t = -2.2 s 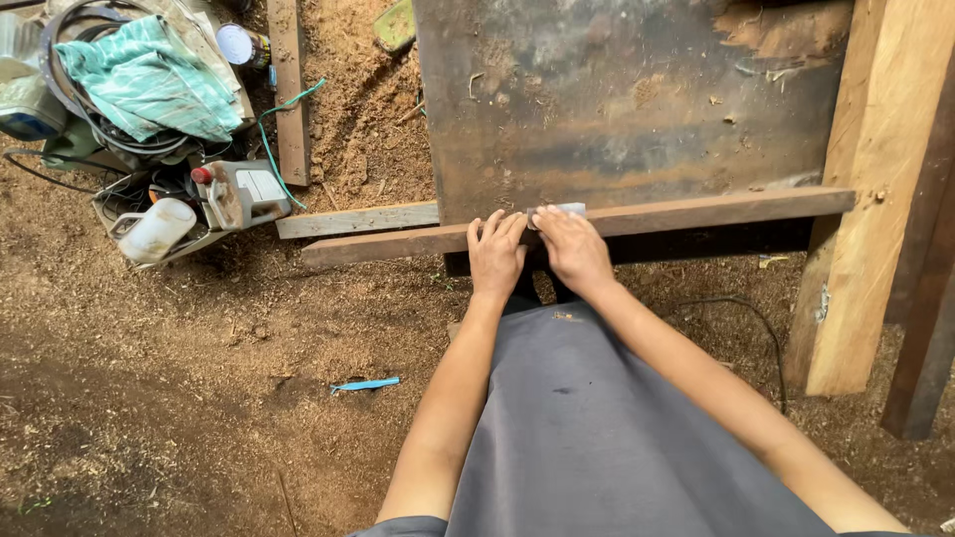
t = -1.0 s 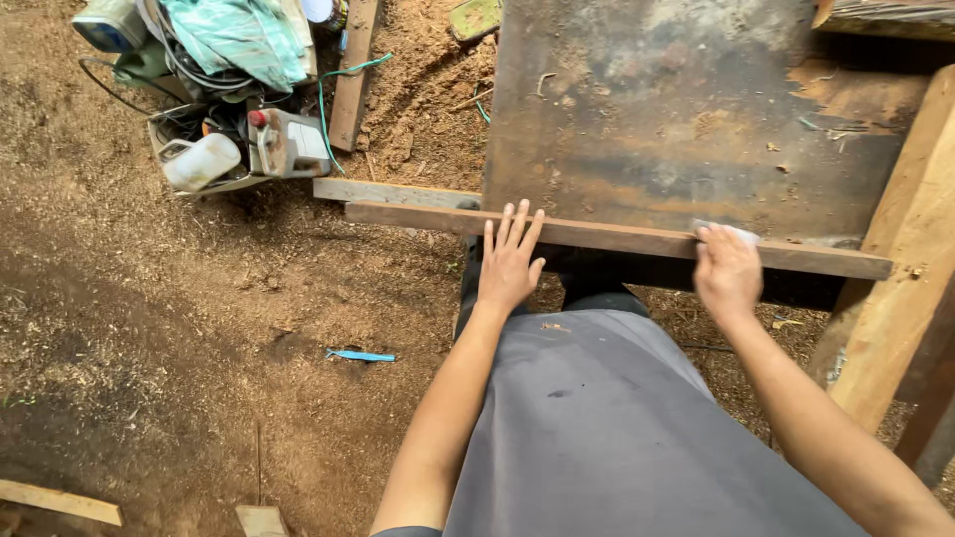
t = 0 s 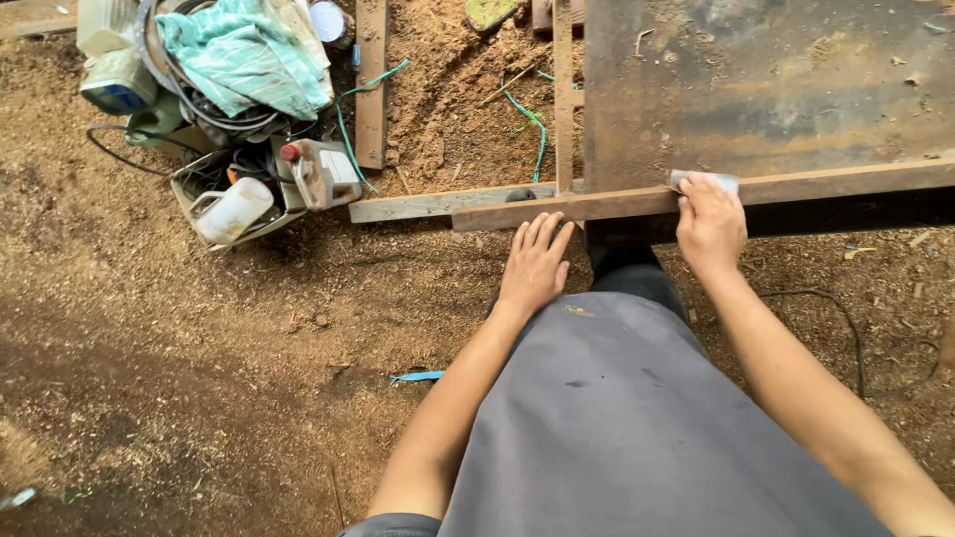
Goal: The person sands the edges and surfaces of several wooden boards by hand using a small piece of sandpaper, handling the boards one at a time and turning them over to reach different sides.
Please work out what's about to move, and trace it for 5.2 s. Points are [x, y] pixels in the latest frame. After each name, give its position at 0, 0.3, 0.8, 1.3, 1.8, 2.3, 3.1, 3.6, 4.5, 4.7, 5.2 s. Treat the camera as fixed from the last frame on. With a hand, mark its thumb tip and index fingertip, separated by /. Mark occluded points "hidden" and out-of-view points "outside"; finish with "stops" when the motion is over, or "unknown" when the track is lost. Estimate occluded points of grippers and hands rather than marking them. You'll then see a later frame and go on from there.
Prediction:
long dark brown board: [742, 191] [741, 193] [718, 194] [727, 193] [749, 187] [753, 175] [744, 172] [724, 171] [748, 163] stops
small piece of sandpaper: [704, 182] [573, 191] [505, 201] [573, 193] [613, 200] [654, 186] [626, 181] [633, 174] [644, 156] [739, 143] [779, 145]
left hand: [562, 266]/[564, 224] [544, 254]/[537, 212] [532, 264]/[521, 222] [541, 245]/[543, 198] [569, 217]/[574, 187] [580, 212]/[585, 166] [603, 228]/[607, 171] [615, 223]/[617, 163] [605, 231]/[617, 174] stops
right hand: [678, 193]/[672, 182] [562, 216]/[555, 200] [499, 218]/[493, 207] [563, 229]/[553, 207] [606, 225]/[593, 204] [636, 203]/[631, 187] [625, 186]/[629, 184] [631, 182]/[633, 175] [639, 164]/[643, 162] [716, 148]/[720, 150] [766, 147]/[768, 145]

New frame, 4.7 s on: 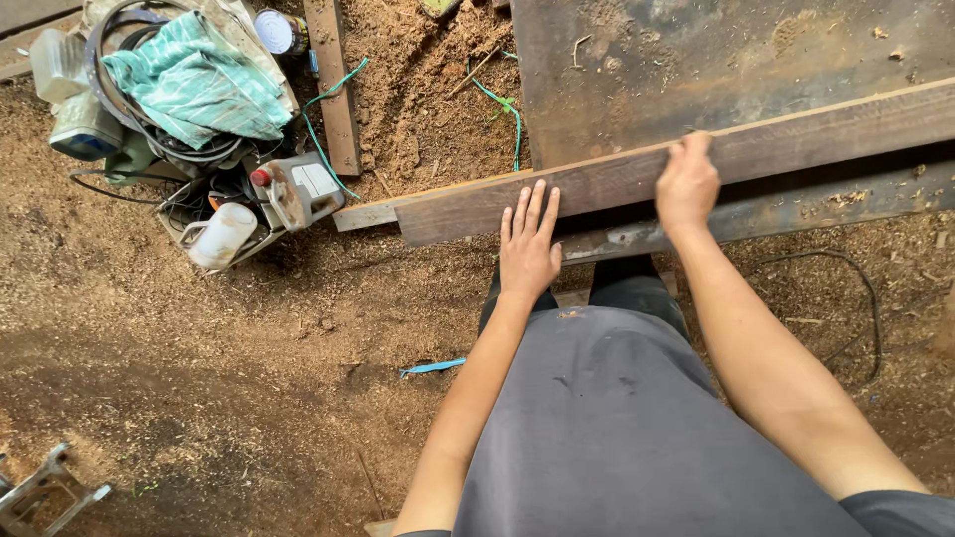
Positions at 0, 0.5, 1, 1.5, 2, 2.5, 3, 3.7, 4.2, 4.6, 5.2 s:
long dark brown board: [694, 161] [697, 162] [680, 169] [657, 173] [644, 178] [634, 185] [620, 182] [597, 184] [627, 182] [644, 183] [636, 186]
small piece of sandpaper: [695, 137] [742, 136] [767, 143] [830, 137] [768, 137] [769, 140] [726, 147] [746, 137] [850, 114] [779, 145] [869, 141]
left hand: [556, 247]/[556, 191] [557, 247]/[556, 188] [589, 245]/[589, 182] [632, 219]/[640, 154] [621, 211]/[643, 147] [635, 215]/[645, 152] [638, 213]/[648, 166] [652, 224]/[636, 162] [656, 234]/[652, 166] [736, 206]/[748, 145] [722, 197]/[752, 128]
right hand: [670, 145]/[675, 146] [726, 139]/[731, 135] [735, 149]/[738, 144] [793, 140]/[793, 134] [747, 154]/[747, 146] [737, 159]/[735, 157] [707, 169]/[706, 163] [738, 152]/[737, 145] [834, 125]/[833, 113] [778, 161]/[766, 147] [884, 129]/[894, 123]

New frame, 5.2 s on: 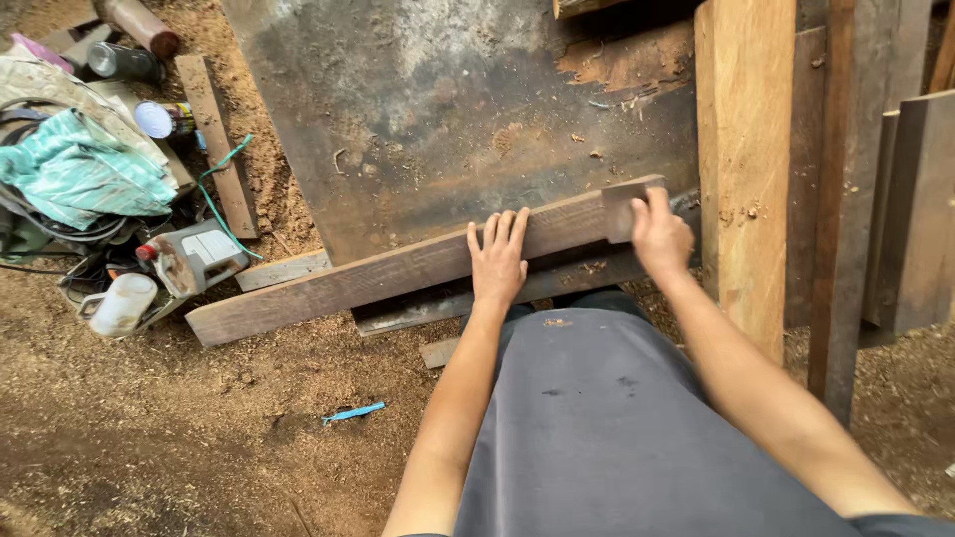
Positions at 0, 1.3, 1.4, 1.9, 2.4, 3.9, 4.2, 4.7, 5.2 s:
long dark brown board: [440, 260] [423, 246] [426, 239] [415, 234] [420, 234] [416, 251] [419, 253] [417, 250] [435, 265]
small piece of sandpaper: [630, 209] [631, 166] [621, 169] [565, 189] [590, 193] [595, 203] [665, 168] [609, 176] [537, 142]
left hand: [521, 261]/[523, 207] [524, 248]/[525, 194] [524, 236]/[526, 193] [512, 227]/[517, 190] [514, 232]/[521, 205] [523, 239]/[525, 209] [516, 242]/[526, 211] [523, 241]/[525, 207] [507, 264]/[478, 228]
right hand: [636, 199]/[646, 192] [624, 164]/[630, 157] [569, 189]/[573, 174] [557, 196]/[555, 166] [573, 205]/[575, 177] [584, 211]/[578, 185] [637, 177]/[636, 158] [595, 192]/[586, 177] [540, 165]/[529, 162]

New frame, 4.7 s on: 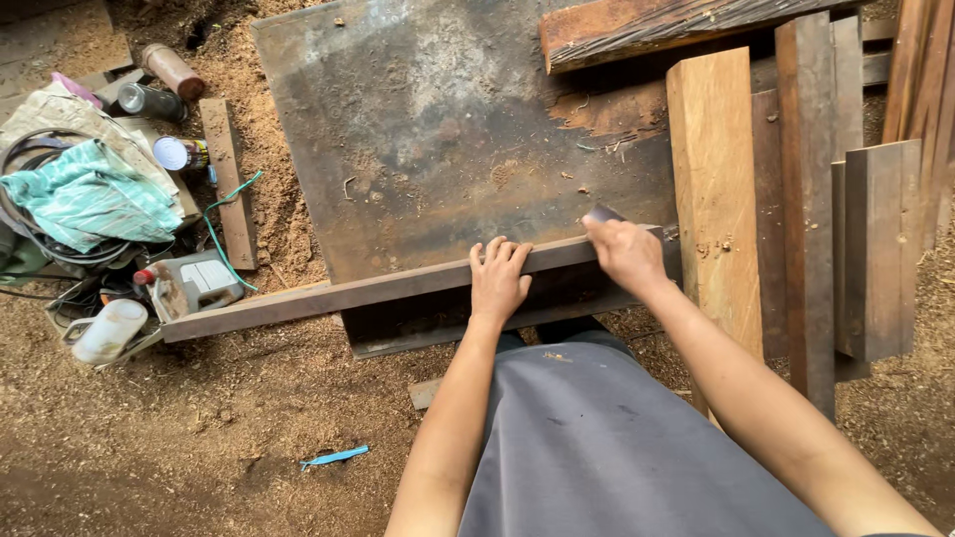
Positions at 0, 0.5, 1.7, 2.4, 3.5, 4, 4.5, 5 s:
long dark brown board: [425, 280] [443, 295] [454, 307] [469, 301] [702, 221] [723, 233] [739, 230] [721, 172]
small piece of sandpaper: [604, 218] [539, 186] [616, 112] stops
left hand: [525, 277]/[528, 245] [509, 296]/[483, 262] [445, 336]/[428, 286] [434, 336]/[426, 284] [729, 234]/[798, 236] [738, 248]/[804, 246] [760, 265]/[831, 245] [637, 199]/[634, 146]
right hand: [592, 234]/[584, 220] [543, 208]/[533, 205] [502, 325]/[483, 277] [476, 331]/[467, 279] [732, 291]/[806, 284] [746, 297]/[808, 287] [759, 310]/[827, 293] [656, 218]/[677, 173]

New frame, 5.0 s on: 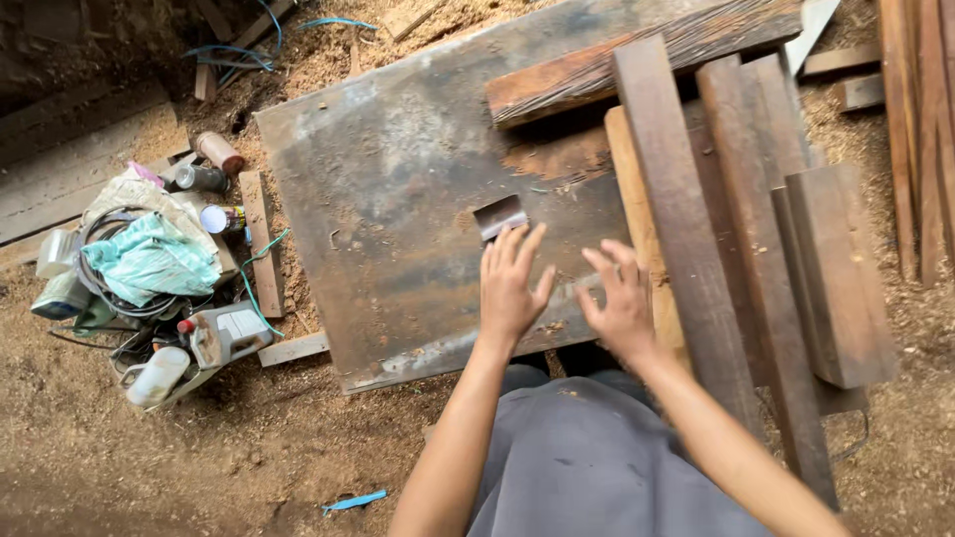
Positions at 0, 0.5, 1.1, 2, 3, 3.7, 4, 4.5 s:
small piece of sandpaper: [500, 218] [500, 218] [500, 218] [500, 218] [500, 218] [500, 218] [500, 218] [447, 196]
short weathered reddish board: [645, 63] [645, 63] [650, 115] [531, 158] [502, 233] [526, 321] [526, 287] [526, 293]
left hand: [553, 275]/[542, 231] [453, 141]/[429, 78] [452, 139]/[442, 80] [383, 161]/[367, 102] [382, 233]/[370, 179] [413, 362]/[413, 308] [415, 340]/[410, 290] [420, 322]/[424, 290]
right hand: [578, 291]/[588, 253] [479, 131]/[470, 64] [470, 133]/[449, 80] [408, 164]/[379, 104] [464, 219]/[434, 163] [478, 349]/[444, 300] [484, 304]/[467, 281] [481, 230]/[471, 193]

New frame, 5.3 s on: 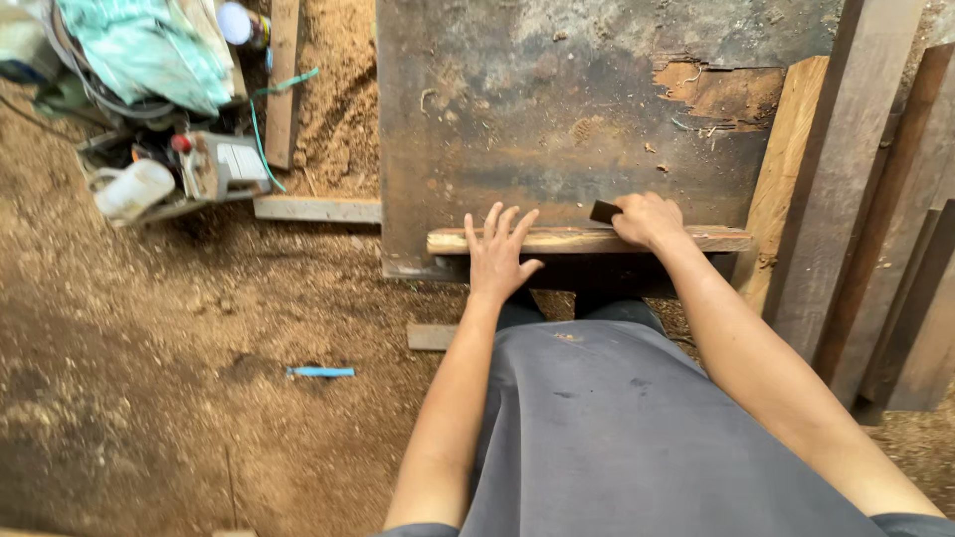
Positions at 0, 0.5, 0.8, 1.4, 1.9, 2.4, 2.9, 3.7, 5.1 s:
small piece of sandpaper: [607, 213] [578, 213] [557, 215] [464, 224] [475, 222] [418, 227] [408, 229] [415, 228] [511, 229]
short weathered reddish board: [589, 240] [590, 240] [582, 239] [572, 237] [570, 234] [577, 232] [584, 234] [583, 234] [560, 237]
left hand: [535, 263]/[530, 214] [524, 257]/[504, 215] [508, 258]/[484, 214] [482, 251]/[453, 200] [461, 249]/[427, 197] [458, 241]/[419, 198] [450, 240]/[415, 195] [456, 246]/[418, 201] [466, 252]/[476, 214]
right hand: [612, 221]/[610, 213] [592, 228]/[595, 219] [567, 228]/[568, 220] [489, 237]/[489, 226] [504, 235]/[503, 220] [449, 241]/[441, 224] [439, 237]/[436, 224] [440, 225]/[450, 222] [512, 248]/[509, 234]

